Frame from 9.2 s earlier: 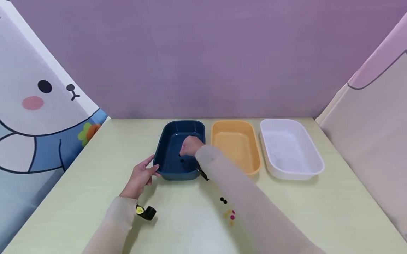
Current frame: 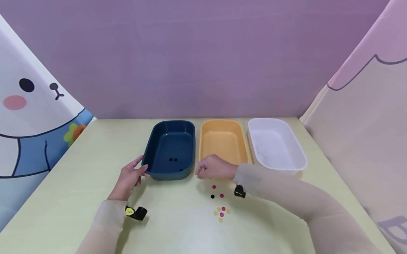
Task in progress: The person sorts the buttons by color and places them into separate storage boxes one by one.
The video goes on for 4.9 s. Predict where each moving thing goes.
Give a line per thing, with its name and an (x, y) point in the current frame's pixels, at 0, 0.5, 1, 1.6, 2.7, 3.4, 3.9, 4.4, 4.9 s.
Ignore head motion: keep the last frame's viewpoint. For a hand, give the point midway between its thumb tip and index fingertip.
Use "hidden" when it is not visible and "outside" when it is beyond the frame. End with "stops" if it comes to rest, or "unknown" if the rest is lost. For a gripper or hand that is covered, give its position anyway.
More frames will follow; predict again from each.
black button: (212, 196) (212, 196) (212, 196) (213, 197) (213, 196) (201, 184) (194, 164) (183, 149) (171, 147)
right hand: (196, 178) (211, 195) (211, 199) (211, 200) (214, 199) (202, 185) (195, 165) (183, 151) (172, 147)

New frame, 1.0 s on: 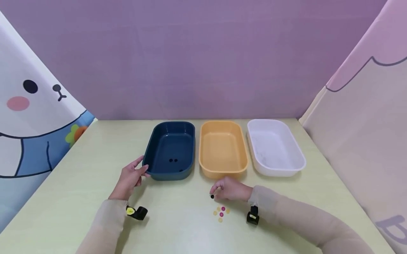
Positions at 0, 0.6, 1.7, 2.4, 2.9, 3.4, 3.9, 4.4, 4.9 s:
black button: (212, 196) (212, 197) (213, 196) (200, 183) (194, 164) (183, 149) (172, 147) (169, 143) (163, 145)
right hand: (211, 199) (210, 200) (213, 199) (202, 185) (195, 165) (183, 151) (173, 147) (168, 143) (163, 144)

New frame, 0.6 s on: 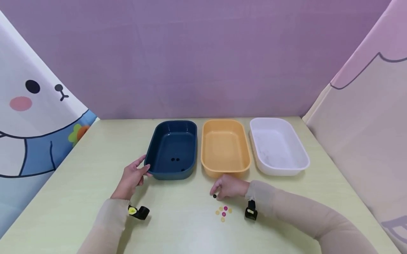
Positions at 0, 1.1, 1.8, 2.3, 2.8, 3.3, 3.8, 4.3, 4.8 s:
black button: (215, 196) (215, 196) (203, 183) (196, 163) (185, 148) (174, 147) (171, 143) (165, 145) (165, 148)
right hand: (213, 199) (216, 198) (204, 184) (197, 165) (185, 151) (175, 147) (170, 142) (165, 143) (164, 148)

